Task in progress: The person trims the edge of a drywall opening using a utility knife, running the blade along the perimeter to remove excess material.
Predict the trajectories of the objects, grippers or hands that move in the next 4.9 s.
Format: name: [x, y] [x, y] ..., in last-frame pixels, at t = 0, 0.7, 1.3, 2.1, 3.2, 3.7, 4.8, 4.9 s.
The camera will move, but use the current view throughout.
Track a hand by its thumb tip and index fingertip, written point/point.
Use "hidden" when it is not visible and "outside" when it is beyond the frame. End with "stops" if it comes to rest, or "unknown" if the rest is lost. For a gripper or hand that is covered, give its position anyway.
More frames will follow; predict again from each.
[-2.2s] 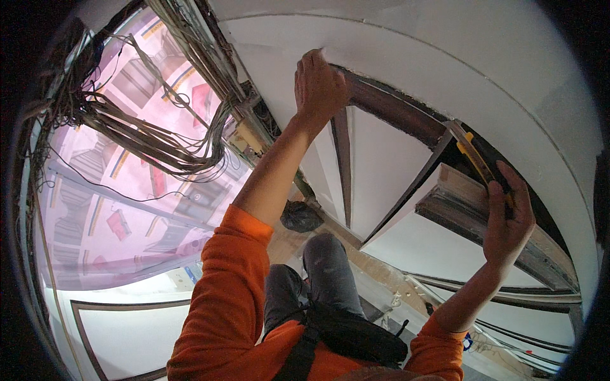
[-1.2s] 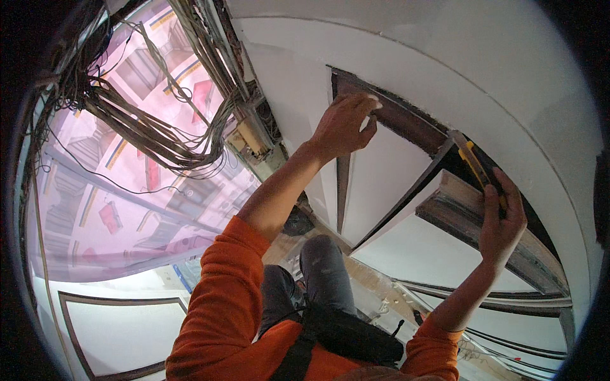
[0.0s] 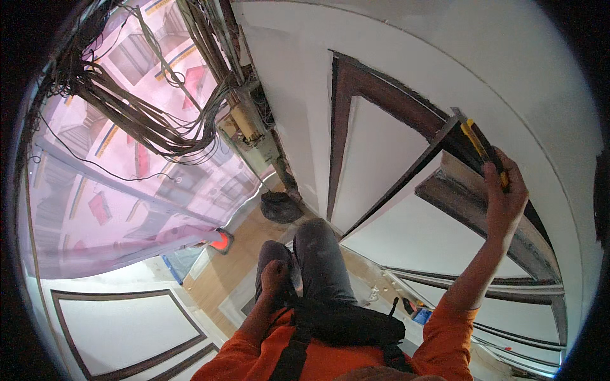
black and yellow utility knife: [481, 146] [362, 97] [354, 95] [358, 86] [366, 87] [363, 85] [312, 240] [314, 235]
left hand: [285, 263]/[283, 264] [322, 115]/[328, 115] [351, 72]/[356, 78] [357, 62]/[357, 71] [363, 63]/[363, 72] [358, 62]/[360, 72] [363, 92]/[374, 72] [368, 93]/[380, 74]
right hand: [488, 164]/[496, 148] [361, 110]/[371, 92] [342, 114]/[366, 92] [353, 95]/[364, 82] [365, 97]/[373, 82] [366, 97]/[371, 82] [311, 256]/[322, 243] [309, 255]/[322, 239]

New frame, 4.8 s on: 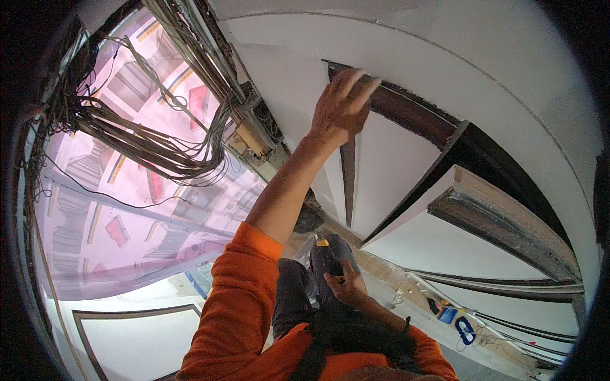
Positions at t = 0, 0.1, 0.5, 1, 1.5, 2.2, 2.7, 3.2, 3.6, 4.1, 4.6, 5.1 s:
left hand: [365, 103]/[374, 80] [371, 104]/[381, 81] [334, 79]/[324, 65] [356, 76]/[353, 66] [359, 72]/[355, 65] [364, 71]/[354, 65] [365, 77]/[359, 63] [364, 70]/[353, 63] [366, 71]/[353, 63] [368, 69]/[352, 63] [366, 76]/[363, 66] [372, 77]/[355, 68]

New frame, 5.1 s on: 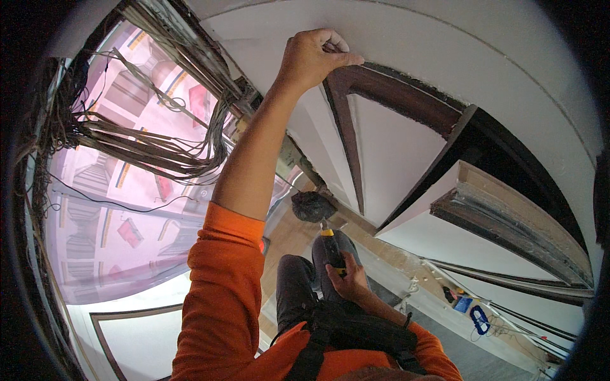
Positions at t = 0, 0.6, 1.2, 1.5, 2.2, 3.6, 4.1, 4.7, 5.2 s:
black and yellow utility knife: [332, 250] [336, 245] [421, 301] [425, 319] [419, 318] [426, 335] [391, 204] [367, 95] [371, 91]
left hand: [361, 62]/[342, 54] [298, 197]/[294, 188] [290, 320]/[289, 319] [298, 292]/[298, 294] [287, 88]/[281, 84] [300, 19]/[290, 2] [308, 18]/outside stops
right hand: [328, 268]/[341, 252] [337, 263]/[344, 252] [408, 311]/[415, 308] [413, 324]/[419, 323] [409, 319]/[422, 317] [414, 336]/[424, 339] [380, 225]/[404, 199] [368, 110]/[371, 84] [373, 107]/[374, 80]

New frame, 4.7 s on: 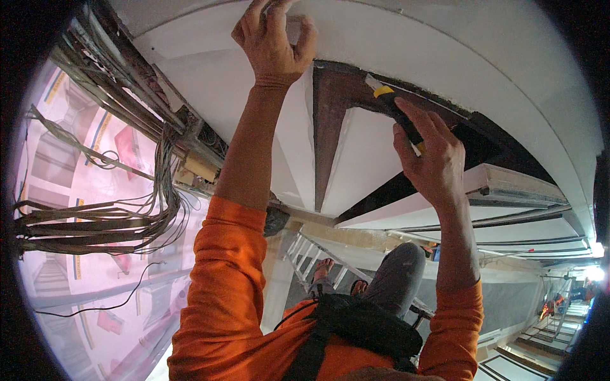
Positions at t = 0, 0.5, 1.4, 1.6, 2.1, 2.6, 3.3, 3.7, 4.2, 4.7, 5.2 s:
black and yellow utility knife: [397, 112] [403, 109] [403, 105] [401, 106] [390, 110] [401, 106] [404, 103] [398, 99] [398, 102] [384, 108] [371, 115]
right hand: [400, 128]/[402, 101] [406, 125]/[407, 98] [408, 119]/[408, 94] [405, 120]/[406, 94] [392, 128]/[390, 103] [404, 124]/[400, 94] [404, 119]/[403, 95] [405, 117]/[400, 89] [400, 118]/[401, 95] [380, 125]/[388, 92] [363, 131]/[380, 105]

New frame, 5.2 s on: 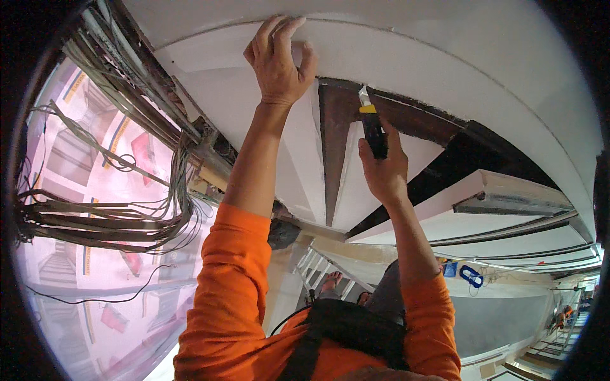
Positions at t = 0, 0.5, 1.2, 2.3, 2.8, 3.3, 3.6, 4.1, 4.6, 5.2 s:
black and yellow utility knife: [373, 128] [392, 118] [385, 111] [398, 280] [394, 278] stops
left hand: [309, 45]/[301, 20] [310, 43]/[301, 15] [307, 44]/[298, 17] [362, 87]/[349, 78] [357, 81]/[346, 78] [325, 76]/[315, 74] [336, 97]/[330, 90] [362, 93]/[356, 80] [361, 86]/[356, 80] [362, 83]/[359, 77]
right hand: [365, 143]/[381, 118] [389, 131]/[392, 104] [390, 125]/[389, 98] [391, 285]/[401, 275] [388, 284]/[399, 273] stops

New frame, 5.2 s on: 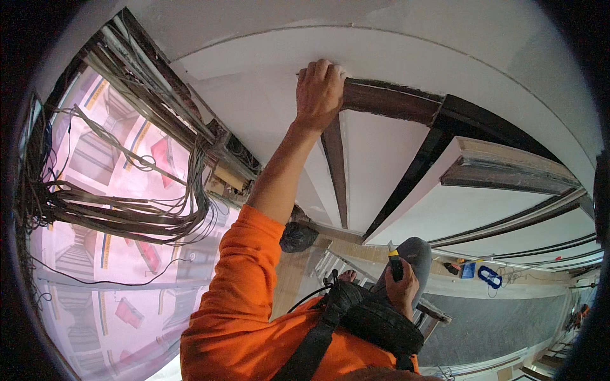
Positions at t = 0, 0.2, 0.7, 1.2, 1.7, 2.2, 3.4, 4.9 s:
black and yellow utility knife: [396, 264] [395, 264] [397, 262] [399, 261] [397, 259] [397, 259] [397, 259] [404, 234]
left hand: [344, 77]/[341, 72] [348, 75]/[346, 69] [328, 90]/[327, 88] [334, 85]/[330, 79] [349, 89]/[344, 76] [344, 82]/[338, 71] [346, 77]/[338, 70] [332, 63]/[328, 51]
right hand: [391, 269]/[401, 260] [391, 269]/[401, 259] [392, 266]/[403, 258] [393, 265]/[403, 257] [393, 264]/[402, 255] [393, 264]/[403, 255] [393, 264]/[403, 254] [397, 243]/[408, 227]

